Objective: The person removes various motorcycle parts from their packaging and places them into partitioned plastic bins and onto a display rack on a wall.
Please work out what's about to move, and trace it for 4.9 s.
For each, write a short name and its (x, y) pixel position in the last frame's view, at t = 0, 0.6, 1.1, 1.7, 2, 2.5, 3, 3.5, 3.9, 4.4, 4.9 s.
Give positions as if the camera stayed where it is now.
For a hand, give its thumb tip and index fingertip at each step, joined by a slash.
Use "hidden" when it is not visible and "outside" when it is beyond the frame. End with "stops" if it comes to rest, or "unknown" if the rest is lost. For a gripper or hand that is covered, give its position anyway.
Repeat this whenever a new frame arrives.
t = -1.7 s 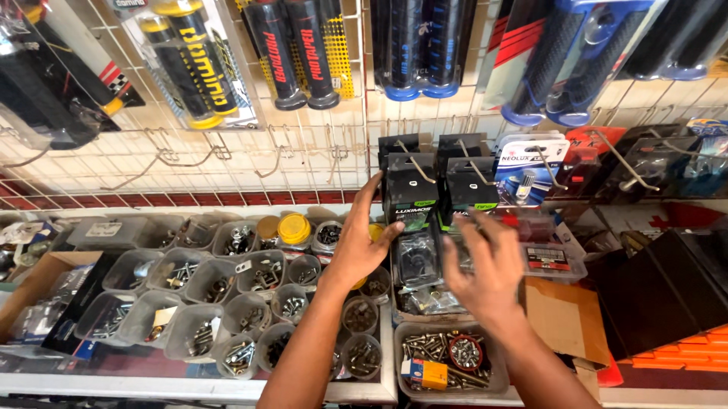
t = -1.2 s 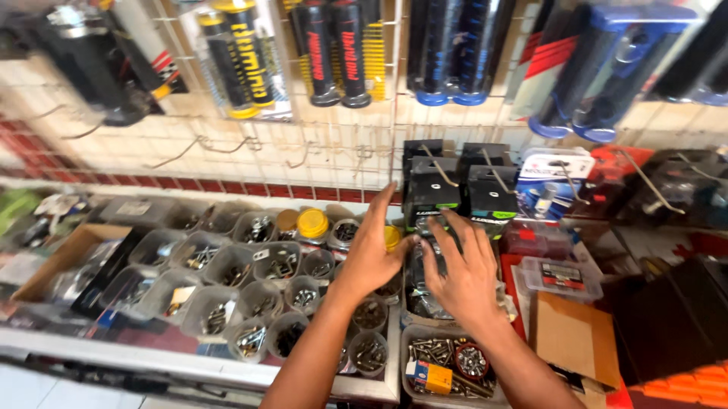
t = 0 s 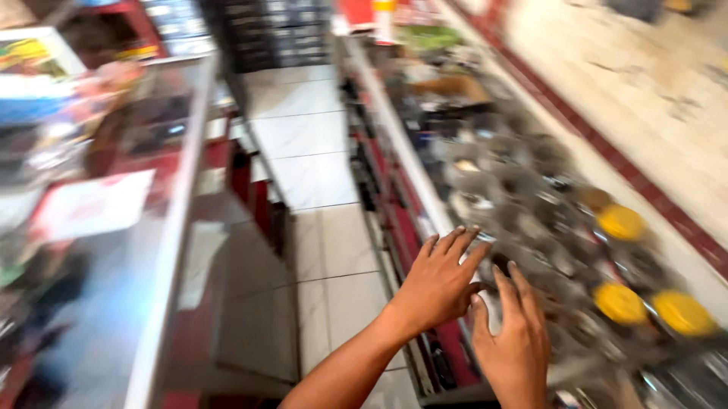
black hang-tab box with yellow and red print: hidden outside outside outside outside outside outside outside outside (94, 400) (243, 322)
left hand: (478, 291)/(485, 243) (296, 325)/(270, 289) outside/(114, 402) outside outside outside outside outside outside (169, 402)/(82, 387) (236, 313)/(236, 290)
right hand: (478, 298)/(497, 268) (309, 320)/(308, 284) outside/(159, 378) outside outside outside outside outside outside (132, 404)/(69, 382) (263, 345)/(237, 298)

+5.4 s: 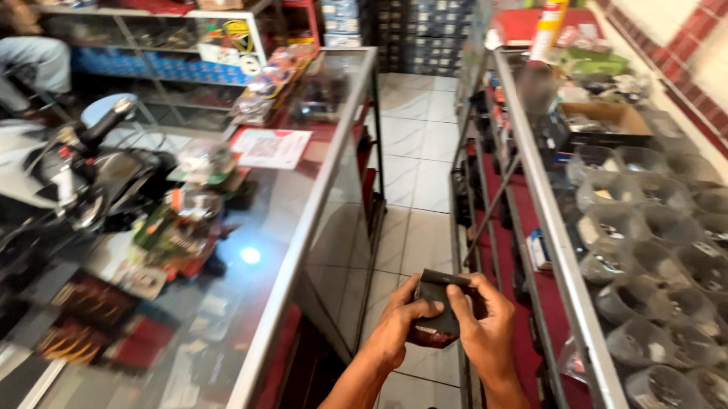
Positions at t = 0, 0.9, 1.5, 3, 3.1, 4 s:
black hang-tab box with yellow and red print: (437, 311) (702, 353) outside outside outside outside
left hand: (434, 304)/(441, 284) (715, 342)/(699, 338) outside outside outside outside
right hand: (451, 287)/(451, 285) outside outside outside outside outside

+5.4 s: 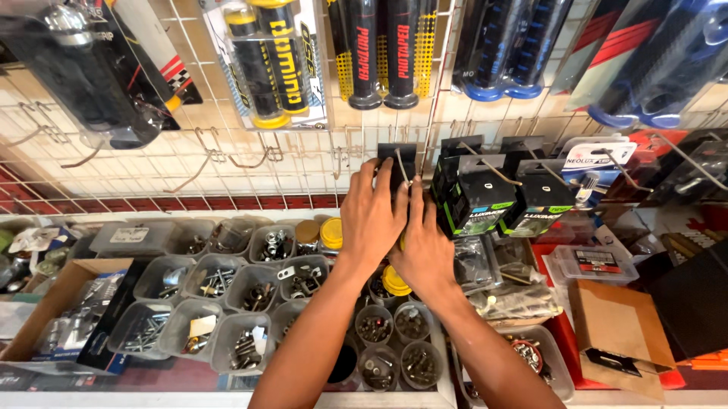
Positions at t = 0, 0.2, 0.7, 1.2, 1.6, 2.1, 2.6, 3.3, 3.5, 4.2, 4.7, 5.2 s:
left hand: (404, 185)/(389, 160) (404, 198)/(385, 169) (405, 245)/(390, 214) (415, 302)/(402, 269) (369, 386)/(343, 359) outside unknown
right hand: (394, 246)/(420, 181) (396, 242)/(425, 182) (412, 273)/(433, 215) (429, 316)/(424, 272) (387, 384)/(371, 340) outside unknown

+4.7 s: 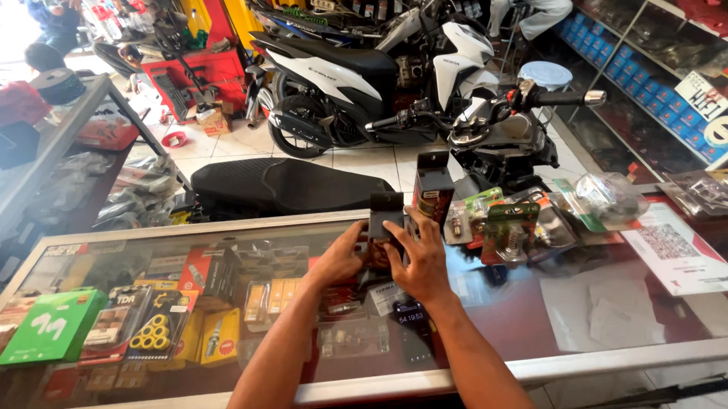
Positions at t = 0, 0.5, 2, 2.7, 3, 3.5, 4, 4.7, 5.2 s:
black hang-tab box with yellow and red print: (387, 229) (392, 240) outside outside outside hidden hidden hidden hidden
left hand: (378, 254)/(375, 223) (402, 273)/(384, 233) outside outside outside outside outside unknown
right hand: (388, 246)/(388, 222) (388, 262)/(389, 236) outside outside outside unknown

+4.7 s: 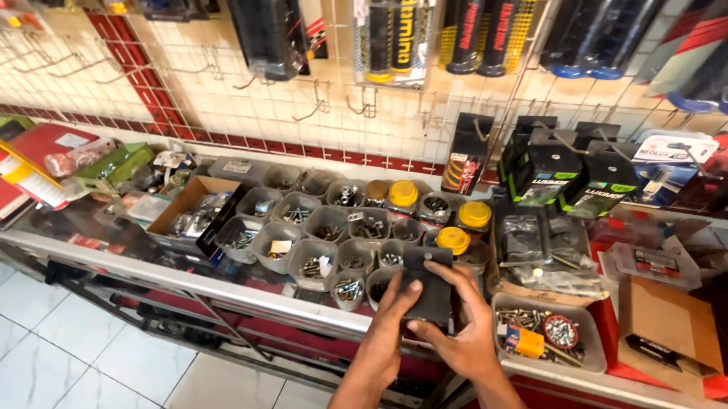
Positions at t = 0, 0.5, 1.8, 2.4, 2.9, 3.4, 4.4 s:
black hang-tab box with yellow and red print: (427, 293) (486, 246) (483, 181) (479, 158) (477, 153) (479, 150) (473, 156)
left hand: (414, 287)/(411, 269) (490, 211)/(485, 208) (489, 129)/(490, 129) (481, 123)/(480, 118) (482, 119)/(475, 115) (478, 129)/(460, 115) (469, 148)/(457, 141)
right hand: (407, 325)/(428, 265) (469, 269)/(488, 215) (502, 153)/(496, 136) (470, 174)/(494, 134) (474, 166)/(496, 137) stops

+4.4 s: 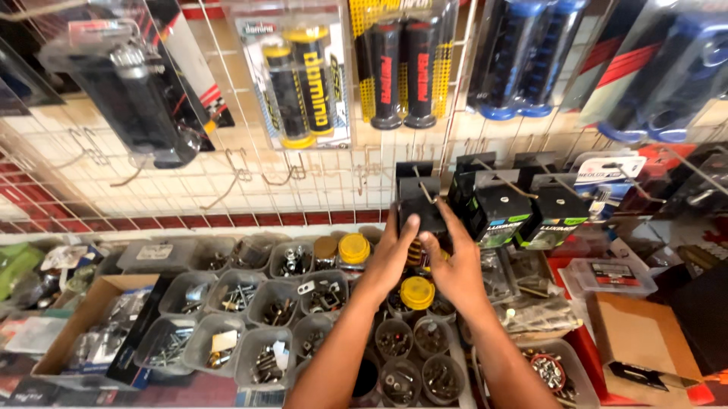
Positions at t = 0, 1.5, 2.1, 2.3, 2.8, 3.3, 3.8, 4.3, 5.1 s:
black hang-tab box with yellow and red print: (421, 218) (412, 230) (412, 230) (412, 230) (412, 230) (412, 230) hidden hidden hidden
left hand: (415, 216)/(399, 198) (394, 259)/(377, 227) (358, 311)/(347, 274) (353, 318)/(344, 282) (379, 353)/(355, 317) outside/(353, 407) outside outside unknown
right hand: (422, 233)/(440, 199) (411, 267)/(427, 248) (374, 318)/(384, 302) (369, 324)/(376, 302) (390, 353)/(390, 324) outside/(385, 378) outside outside unknown

